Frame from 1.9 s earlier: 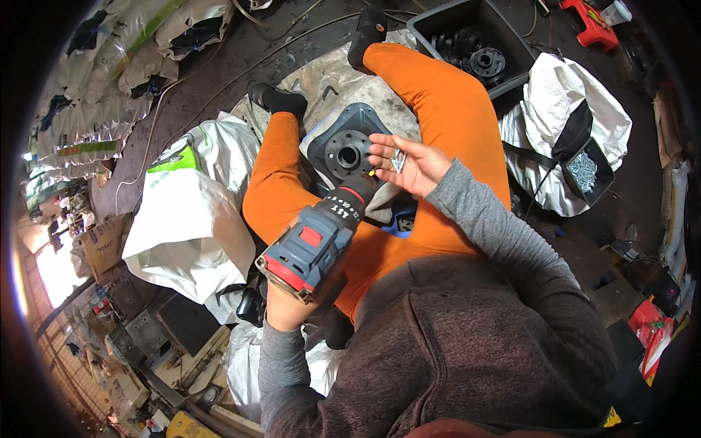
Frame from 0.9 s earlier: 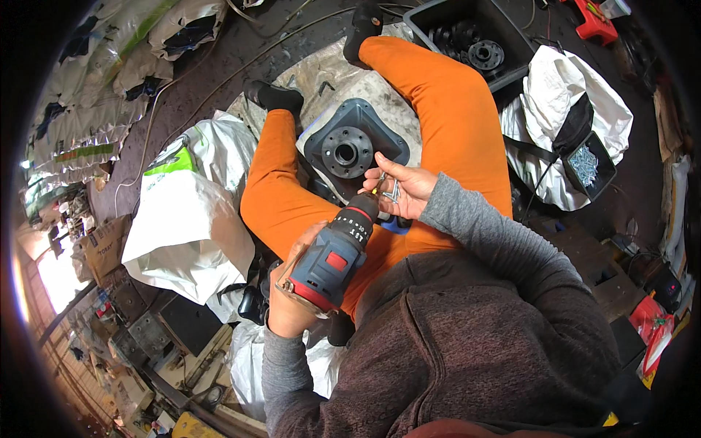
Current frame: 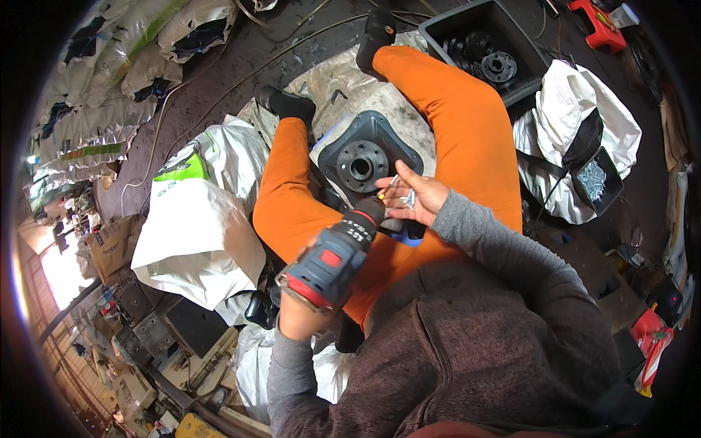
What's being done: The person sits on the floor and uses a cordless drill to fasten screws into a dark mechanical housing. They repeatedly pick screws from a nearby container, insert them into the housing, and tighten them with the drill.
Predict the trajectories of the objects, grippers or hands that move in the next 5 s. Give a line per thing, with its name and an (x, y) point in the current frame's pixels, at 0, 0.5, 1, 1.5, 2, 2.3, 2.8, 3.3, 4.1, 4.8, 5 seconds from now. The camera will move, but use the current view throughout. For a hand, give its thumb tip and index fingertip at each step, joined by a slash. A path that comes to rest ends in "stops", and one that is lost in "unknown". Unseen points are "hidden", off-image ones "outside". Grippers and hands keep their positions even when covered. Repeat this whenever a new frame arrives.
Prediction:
grey and red cordless drill: (332, 257) (299, 192) (304, 170) (322, 177) (322, 170) (310, 244) (329, 279) (321, 279) (316, 286) (328, 291) (313, 287)
handful of silver screws: (406, 197) hidden hidden hidden hidden (406, 158) (396, 192) (389, 208) hidden hidden hidden
left hand: (343, 274)/(349, 247) (306, 219)/(302, 198) (309, 203)/(302, 182) (313, 203)/(317, 176) (317, 206)/(314, 182) (331, 259)/(334, 244) (349, 291)/(348, 278) (340, 295)/(339, 283) (334, 305)/(331, 292) (340, 310)/(341, 283) (332, 308)/(331, 286)
right hand: (400, 160)/(380, 184) (367, 145)/(383, 160) (368, 147)/(380, 162) (367, 148)/(378, 165) (365, 150)/(377, 165) (398, 139)/(382, 141) (402, 174)/(370, 171) (391, 180)/(361, 190) (384, 206)/(374, 205) (385, 216)/(375, 220) (385, 208)/(378, 212)

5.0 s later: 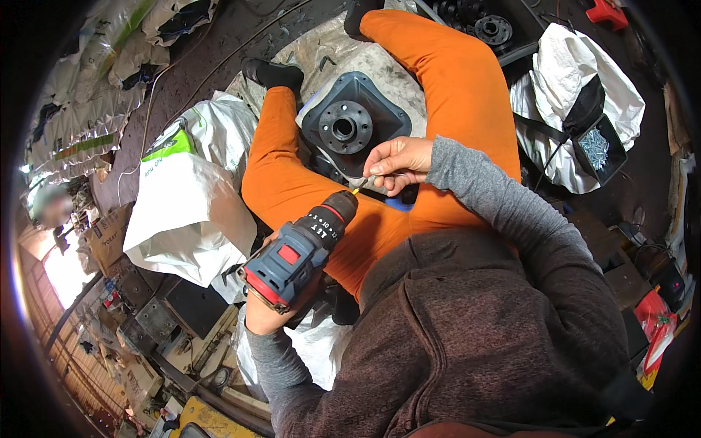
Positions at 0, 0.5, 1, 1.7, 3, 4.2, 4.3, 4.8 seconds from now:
grey and red cordless drill: (297, 253) (300, 254) (290, 232) (308, 198) (327, 232) (316, 235) (316, 236) (334, 238)
handful of silver screws: hidden hidden (404, 147) hidden (394, 155) (376, 159) stops
left hand: (318, 275)/(315, 251) (320, 277)/(316, 249) (306, 250)/(308, 233) (317, 226)/(307, 183) (349, 251)/(347, 235) (334, 251)/(336, 238) (334, 251)/(336, 236) (340, 256)/(332, 223)
right hand: (373, 169)/(366, 173) (373, 174)/(368, 178) (379, 123)/(376, 135) (362, 123)/(364, 129) (398, 116)/(365, 130) (378, 146)/(365, 149) (376, 146)/(364, 149) (372, 148)/(362, 153)

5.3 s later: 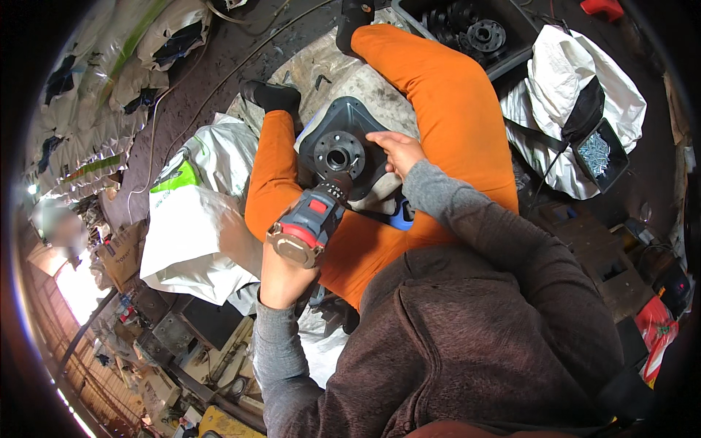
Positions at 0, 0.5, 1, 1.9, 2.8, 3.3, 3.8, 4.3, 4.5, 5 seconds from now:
grey and red cordless drill: (310, 220) (318, 210) (325, 198) (346, 278) stops
dark square housing with attached flange: (343, 149) (342, 148) (344, 148) (256, 319) hidden hidden hidden hidden hidden hidden
dark square horn-shaped housing: hidden hidden hidden hidden hidden (166, 276) (361, 133) (356, 132) (364, 140) (361, 134)
round black flange with holes: hidden hidden hidden hidden hidden hidden (483, 34) (392, 60) (360, 137) (358, 135)
left hand: (320, 240)/(316, 223) (327, 235)/(320, 200) (331, 222)/(327, 194) (255, 328)/(260, 327) (206, 225)/(197, 227) (186, 276)/(174, 280) (413, 154)/(408, 127) (359, 156)/(330, 117) (356, 170)/(325, 139) (356, 283)/(341, 258)
right hand: (373, 139)/(366, 143) (342, 149)/(361, 163) (345, 148)/(361, 159) (305, 195)/(306, 194) (471, 89)/(451, 82) (492, 58)/(485, 54) (479, 40)/(480, 38) (414, 68)/(411, 59) (379, 143)/(373, 137) (375, 139)/(364, 134)

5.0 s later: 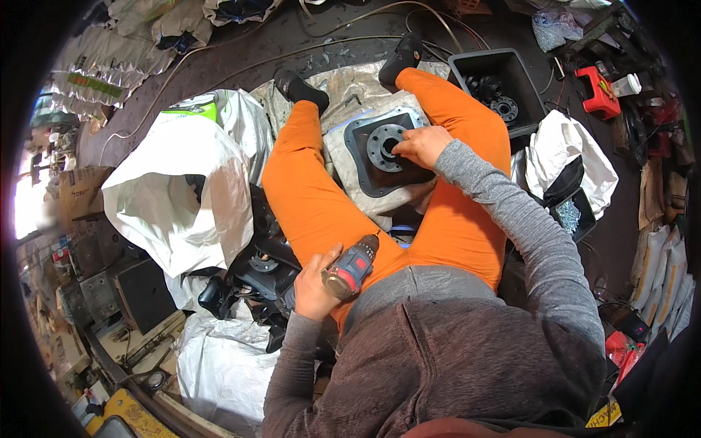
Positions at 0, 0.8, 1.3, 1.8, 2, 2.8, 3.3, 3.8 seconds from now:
grey and red cordless drill: (350, 269) (374, 240) (352, 234) (354, 242) (356, 234) (333, 159) (327, 142) (330, 138)
round black flange with holes: (390, 147) (397, 145) (397, 145) (397, 145) (397, 145) (384, 152) (380, 146) (374, 147)
handful of silver screws: hidden (420, 186) (403, 190) (411, 190) (412, 189) hidden hidden hidden
left hand: (345, 284)/(337, 254) (376, 264)/(375, 227) (362, 268)/(356, 232) (361, 269)/(366, 240) (361, 263)/(364, 227) (337, 195)/(334, 175) (328, 185)/(326, 165) (325, 174)/(324, 159)
right hand: (402, 155)/(393, 148) (419, 164)/(402, 153) (407, 179)/(386, 182) (410, 172)/(397, 169) (409, 171)/(397, 170) (408, 150)/(403, 158) (391, 136)/(391, 147) (386, 136)/(386, 148)

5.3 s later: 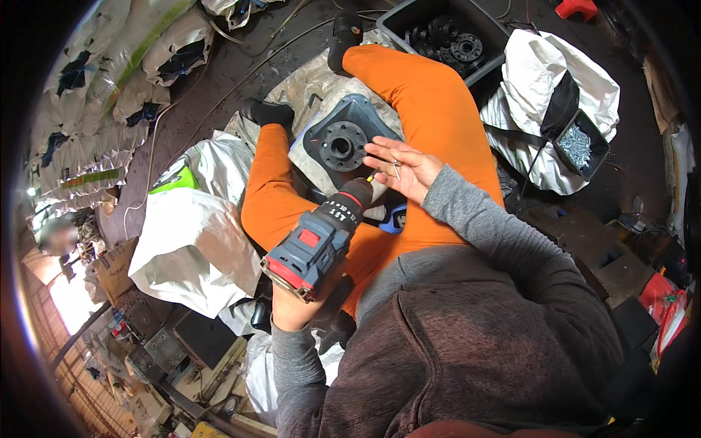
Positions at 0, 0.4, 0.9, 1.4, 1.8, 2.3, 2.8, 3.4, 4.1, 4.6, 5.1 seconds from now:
grey and red cordless drill: (314, 241) (324, 242) (322, 242) (321, 245) (334, 256) (302, 240) (301, 203) (306, 203) (324, 240) (328, 250) (297, 216)
handful of silver screws: (395, 166) (383, 177) (380, 180) (375, 183) (375, 188) (400, 198) hidden hidden (393, 169) (396, 184) hidden
left hand: (334, 256)/(336, 243) (343, 256)/(344, 242) (336, 258)/(338, 241) (338, 264)/(336, 241) (348, 272)/(328, 225) (321, 254)/(326, 233) (305, 231)/(298, 208) (315, 223)/(309, 193) (341, 259)/(342, 243) (344, 273)/(345, 252) (320, 245)/(317, 222)
right hand: (392, 149)/(376, 142) (380, 150)/(372, 152) (375, 155)/(368, 156) (373, 158)/(364, 159) (369, 164)/(360, 165) (384, 164)/(378, 173) (360, 138)/(363, 145) (361, 144)/(363, 151) (402, 165)/(395, 114) (407, 191)/(367, 134) (371, 135)/(356, 102)

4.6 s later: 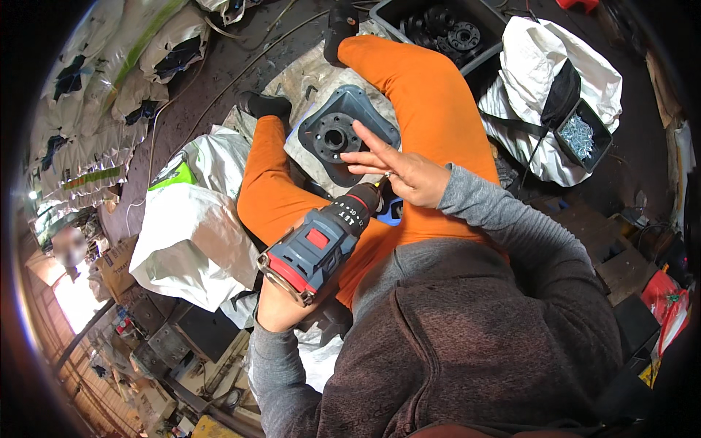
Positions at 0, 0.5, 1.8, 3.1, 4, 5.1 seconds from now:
grey and red cordless drill: (318, 242) (287, 208) (306, 166) (290, 226) (301, 241) (283, 242)
few silver screws: hidden hidden hidden (575, 120) (379, 156) (392, 119)
left hand: (335, 265)/(335, 244) (310, 237)/(307, 214) (308, 205)/(311, 179) (314, 250)/(311, 246) (321, 258)/(321, 242) (308, 256)/(309, 242)
right hand: (400, 180)/(356, 124) (363, 125)/(347, 92) (344, 134)/(342, 124) (573, 122)/(568, 116) (389, 154)/(379, 154) (398, 121)/(385, 121)

